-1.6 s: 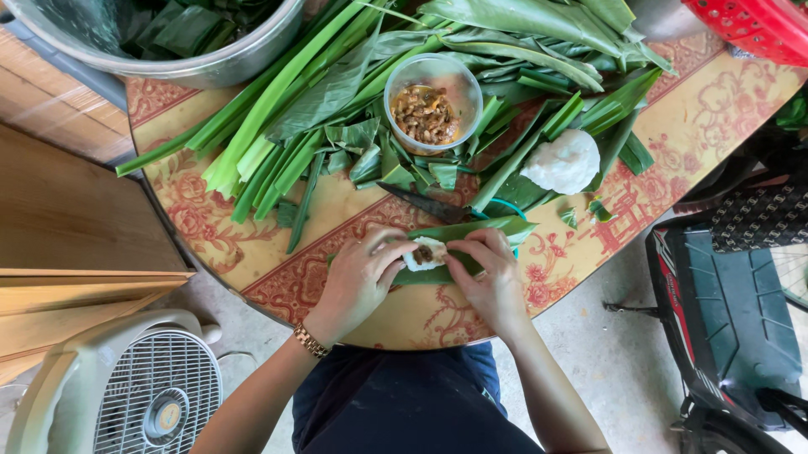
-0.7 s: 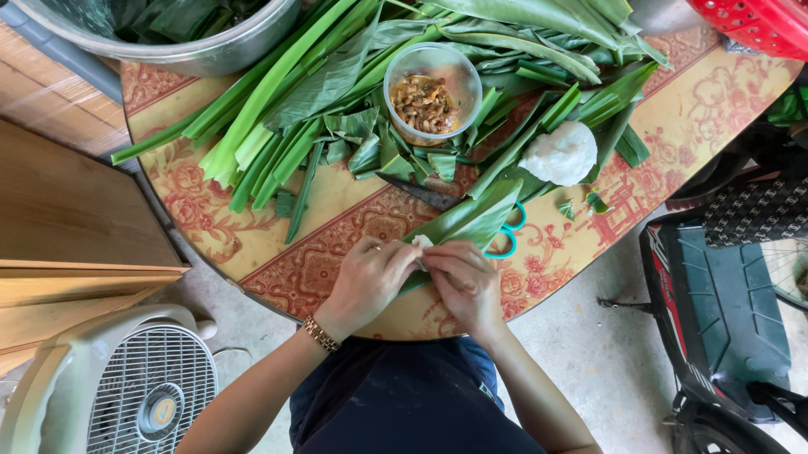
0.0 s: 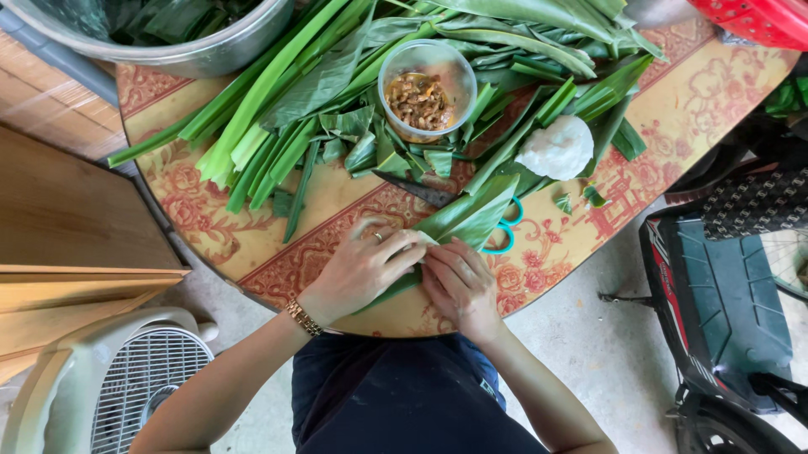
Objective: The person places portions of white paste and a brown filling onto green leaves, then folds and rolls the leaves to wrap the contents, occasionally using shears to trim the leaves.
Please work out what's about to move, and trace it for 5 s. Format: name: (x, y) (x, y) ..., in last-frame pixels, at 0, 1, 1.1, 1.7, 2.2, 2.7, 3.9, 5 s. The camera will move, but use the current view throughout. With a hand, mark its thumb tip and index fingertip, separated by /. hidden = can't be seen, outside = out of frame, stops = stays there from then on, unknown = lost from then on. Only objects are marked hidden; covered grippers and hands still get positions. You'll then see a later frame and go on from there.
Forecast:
green wrapping leaf: (457, 224) (446, 242) (443, 244) (422, 280) (423, 253) stops
small white paste piece with filling: (425, 241) (427, 255) (428, 256) (414, 241) (421, 266) (418, 263) (410, 258) (406, 251)
left hand: (410, 270)/(421, 249) (428, 258)/(426, 242) (424, 261)/(421, 246) (413, 250)/(404, 228) (427, 297)/(432, 277) (414, 277)/(417, 263) (405, 268)/(398, 245) (379, 259)/(380, 244)
right hand: (425, 268)/(427, 257) (442, 255)/(449, 243) (451, 248)/(447, 239) (443, 255)/(433, 250) (443, 273)/(435, 260) (427, 257)/(421, 247) (432, 268)/(425, 253) (500, 99)/(492, 91)

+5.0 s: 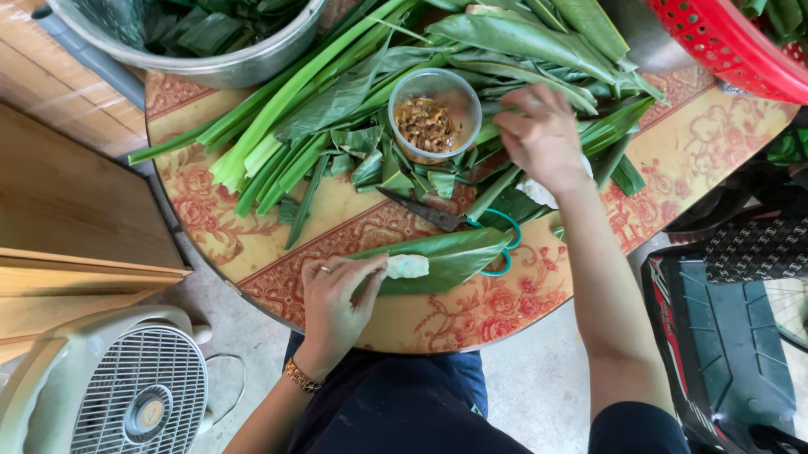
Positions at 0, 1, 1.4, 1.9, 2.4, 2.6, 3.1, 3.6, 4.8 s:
green wrapping leaf: (436, 261) (401, 260) (404, 254) (403, 262) (410, 285) (415, 283) (422, 288) (432, 278) (426, 278)
left hand: (381, 272)/(382, 257) (400, 267)/(403, 256) (398, 272)/(405, 257) (398, 277)/(402, 262) (406, 279)/(398, 251) (408, 279)/(400, 254) (406, 276)/(418, 264) (410, 277)/(431, 260) (418, 279)/(407, 267)
right hand: (503, 131)/(496, 122) (424, 271)/(410, 257) (424, 274)/(411, 254) (420, 278)/(409, 258) (418, 286)/(416, 270) (419, 289)/(416, 274) (435, 287)/(434, 273) (447, 294)/(445, 281) (438, 280)/(444, 263)

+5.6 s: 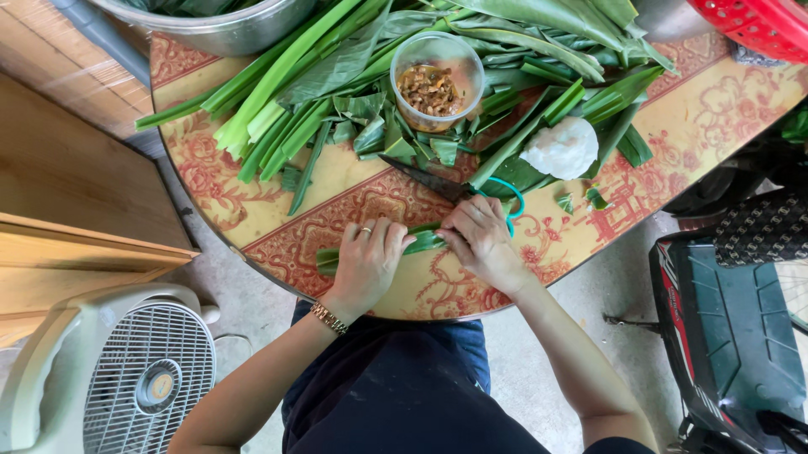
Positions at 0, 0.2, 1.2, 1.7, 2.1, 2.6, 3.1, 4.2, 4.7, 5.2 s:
green wrapping leaf: (423, 238) (420, 236) (413, 240) (411, 243) (417, 250) (424, 286) (445, 239) (401, 262) (402, 268) (406, 268)
left hand: (413, 238)/(399, 235) (408, 235)/(394, 230) (391, 237)/(379, 237) (401, 257)/(384, 235) (405, 270)/(397, 243) (406, 311)/(443, 282) (407, 292)/(434, 269) (376, 299)/(415, 246) (378, 300)/(422, 262) (384, 305)/(429, 267)
right hand: (438, 234)/(447, 229) (437, 225)/(444, 222) (429, 217)/(436, 220) (425, 216)/(441, 224) (429, 217)/(452, 223) (445, 214)/(466, 214) (476, 244)/(520, 183) (489, 242)/(489, 220) (447, 250)/(452, 242) (454, 240)/(453, 221)

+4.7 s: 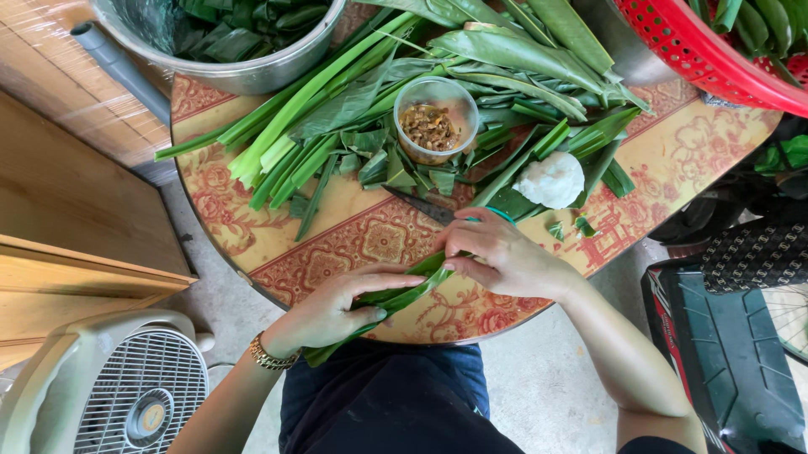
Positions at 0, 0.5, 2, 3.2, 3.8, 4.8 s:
green wrapping leaf: (404, 289) (408, 289) (425, 253) (459, 251) (449, 227) (446, 226)
left hand: (382, 320)/(423, 282) (388, 324)/(430, 287) (415, 282)/(416, 225) (425, 271)/(427, 246) (430, 275)/(429, 244) (435, 276)/(430, 251)
right hand: (447, 270)/(451, 263) (453, 262)/(451, 243) (441, 248)/(431, 236) (425, 278)/(425, 265) (451, 265)/(454, 253) (447, 225)/(459, 220)

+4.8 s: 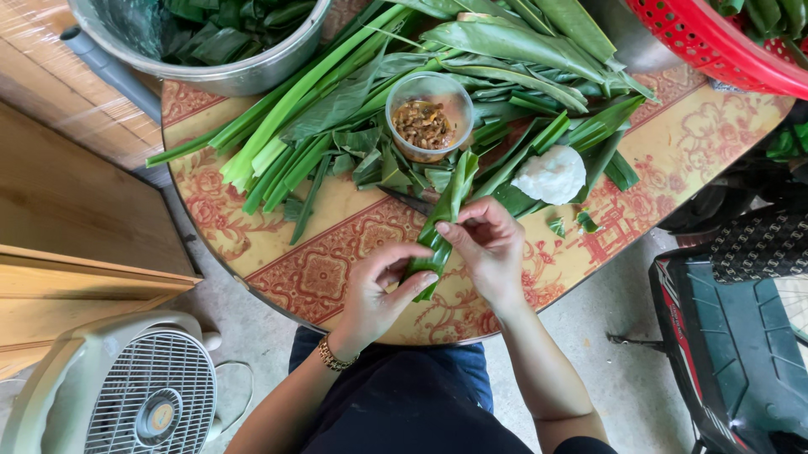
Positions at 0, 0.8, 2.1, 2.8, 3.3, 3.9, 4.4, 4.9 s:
green wrapping leaf: (442, 227) (466, 296) (460, 237) (451, 241) (449, 246) (446, 256) (445, 277) (434, 282)
left hand: (431, 278)/(427, 253) (418, 297)/(412, 279) (442, 278)/(447, 276) (434, 318)/(445, 264) (431, 284)/(431, 266) (426, 292)/(429, 260) (423, 319)/(443, 288) (415, 326)/(438, 276)
right hand: (443, 226)/(456, 220) (483, 317)/(473, 303) (450, 237)/(448, 244) (447, 225)/(445, 239) (443, 235)/(439, 243) (474, 211)/(468, 230) (480, 235)/(482, 230) (483, 227)/(474, 234)

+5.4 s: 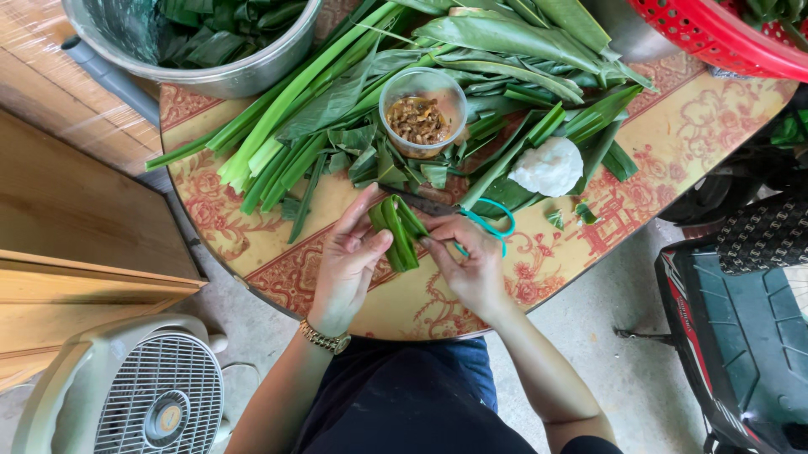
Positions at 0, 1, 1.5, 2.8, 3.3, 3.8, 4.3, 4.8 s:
green wrapping leaf: (399, 231) (402, 232) (410, 255) (416, 244) (404, 252) (385, 258) (357, 236) (398, 243)
teal-handled shears: (451, 213) (451, 213) (451, 213) (451, 213) (450, 213) (444, 204) (464, 244) (437, 245)
left hand: (386, 237)/(374, 189) (390, 239)/(381, 200) (388, 254)/(390, 243) (407, 267)/(406, 241) (395, 279)/(395, 257) (373, 279)/(372, 262) (353, 263)/(346, 245) (390, 270)/(390, 253)
right hand: (427, 242)/(433, 238) (427, 251)/(430, 239) (442, 263)/(441, 254) (441, 249)/(431, 215) (482, 238)/(483, 212) (473, 230)/(479, 205) (498, 334)/(479, 235) (462, 304)/(461, 243)

